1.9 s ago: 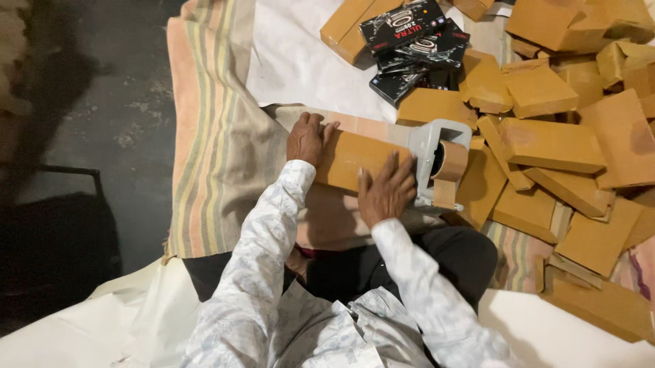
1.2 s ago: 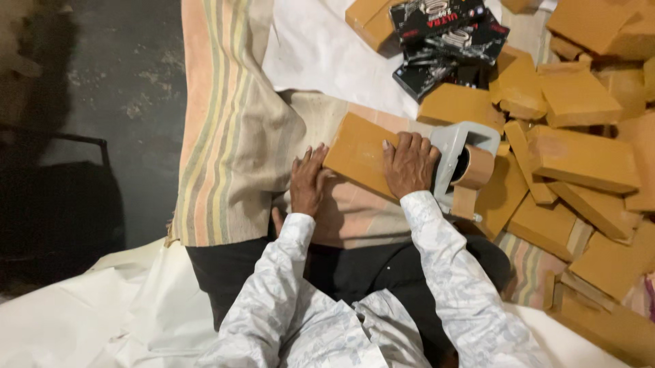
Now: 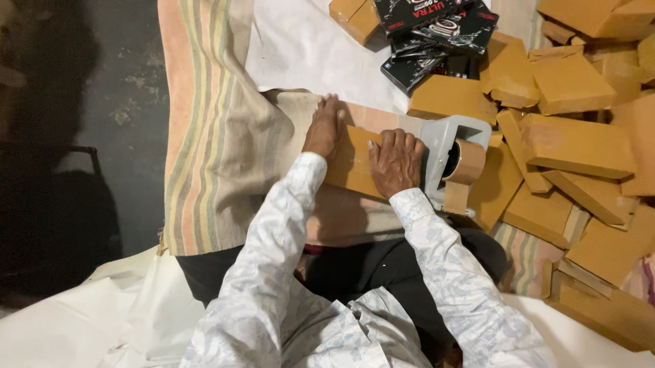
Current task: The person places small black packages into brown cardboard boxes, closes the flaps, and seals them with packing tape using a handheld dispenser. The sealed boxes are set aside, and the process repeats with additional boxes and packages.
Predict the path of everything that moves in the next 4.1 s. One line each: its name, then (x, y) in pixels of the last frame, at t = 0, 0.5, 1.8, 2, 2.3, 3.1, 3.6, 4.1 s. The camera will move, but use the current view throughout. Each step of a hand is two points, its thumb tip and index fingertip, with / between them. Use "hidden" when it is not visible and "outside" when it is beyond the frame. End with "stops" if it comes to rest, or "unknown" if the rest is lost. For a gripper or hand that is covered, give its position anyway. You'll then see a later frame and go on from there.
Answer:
taped brown cardboard box: (363, 163) (371, 161) (373, 163) (370, 156) (374, 161) (346, 137) (388, 146) outside
left hand: (337, 113)/(334, 95) (324, 139)/(318, 123) (360, 127)/(353, 126) (361, 123)/(353, 124) (374, 174)/(360, 123) (314, 118)/(311, 133) (334, 107)/(344, 114) (377, 159)/(360, 128)
right hand: (370, 144)/(383, 138) (337, 128)/(355, 106) (375, 128)/(381, 133) (386, 142)/(406, 136) (363, 198)/(401, 152) (395, 137)/(397, 136) (444, 188)/(442, 167) outside/(545, 1)

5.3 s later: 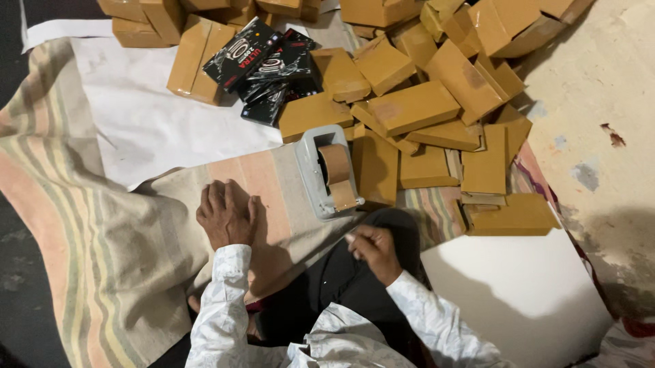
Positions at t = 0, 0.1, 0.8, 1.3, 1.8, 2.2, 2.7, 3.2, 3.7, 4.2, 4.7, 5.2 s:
brown cardboard box with dark patch: (468, 81) (468, 81) (461, 88) (499, 148) (232, 220) (244, 220) (239, 226) (252, 209) (252, 208) (245, 206) (240, 218) (241, 219)
black ULTRA package: (280, 64) (280, 64) (280, 64) (280, 64) (280, 64) (280, 64) (266, 69) (295, 87) (239, 213) (234, 218) (222, 234) (222, 234)
left hand: (254, 199)/(229, 181) (254, 198)/(229, 181) (251, 199)/(225, 182) (245, 197)/(220, 183) (171, 221)/(167, 207) (192, 229)/(179, 216) (224, 243)/(148, 229) (221, 222)/(164, 207) (212, 223)/(170, 202) (202, 227)/(169, 205) (216, 221)/(160, 208) (202, 210)/(193, 208)
right hand: (350, 237)/(350, 248) (339, 246)/(341, 257) (481, 113)/(501, 102) (553, 190)/(546, 198) (276, 233)/(279, 221) (288, 92)/(296, 88) (288, 67)/(291, 70) (358, 99)/(357, 93) (288, 205)/(289, 194) (272, 201)/(287, 201) (270, 207)/(275, 192) (268, 242)/(272, 228)

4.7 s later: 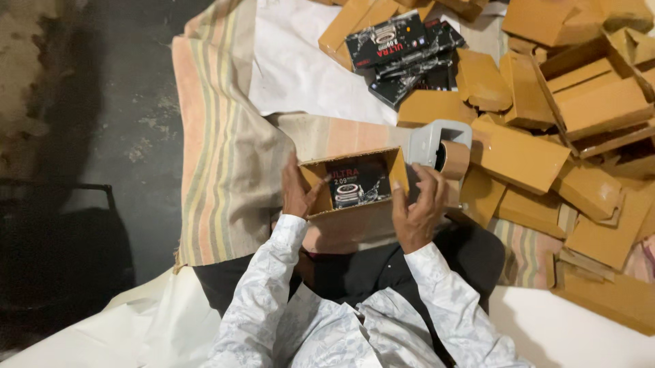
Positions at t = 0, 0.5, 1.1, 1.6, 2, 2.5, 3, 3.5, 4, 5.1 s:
brown cardboard box with dark patch: (353, 183) (349, 184) (356, 187) (340, 191) (348, 189) (345, 187) (342, 184) (344, 182) (355, 182) (346, 189)
left hand: (329, 177)/(293, 147) (319, 163)/(313, 158) (359, 228)/(343, 166) (381, 225)/(409, 179) (389, 223)/(422, 176) (403, 219)/(421, 170) (402, 221)/(421, 171) (402, 220)/(423, 170) (378, 215)/(335, 157) (367, 218)/(324, 158)
right hand: (390, 183)/(400, 172) (370, 214)/(376, 203) (391, 202)/(394, 196) (438, 201)/(441, 205) (441, 198)/(441, 203) (437, 228)/(432, 234) (436, 235)/(429, 243) (410, 237)/(412, 240) (396, 221)/(404, 219) (352, 193)/(359, 184)

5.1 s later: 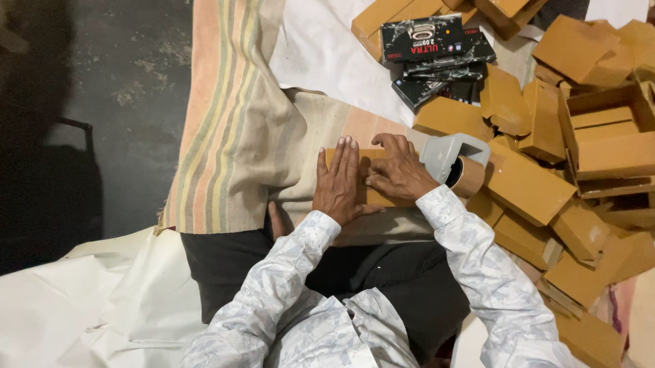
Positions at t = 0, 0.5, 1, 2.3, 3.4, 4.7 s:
brown cardboard box with dark patch: (366, 178) (370, 171) (375, 172) (377, 173) (379, 176) (384, 139)
left hand: (382, 212)/(353, 142) (374, 210)/(366, 150) (369, 204)/(339, 146) (384, 201)/(389, 145) (367, 156)/(359, 148) (360, 172)/(372, 129)
right hand: (371, 183)/(379, 175) (393, 167)/(430, 158) (347, 141)/(368, 122) (386, 173)/(411, 145) (370, 134)/(374, 144) (378, 177)/(405, 134)

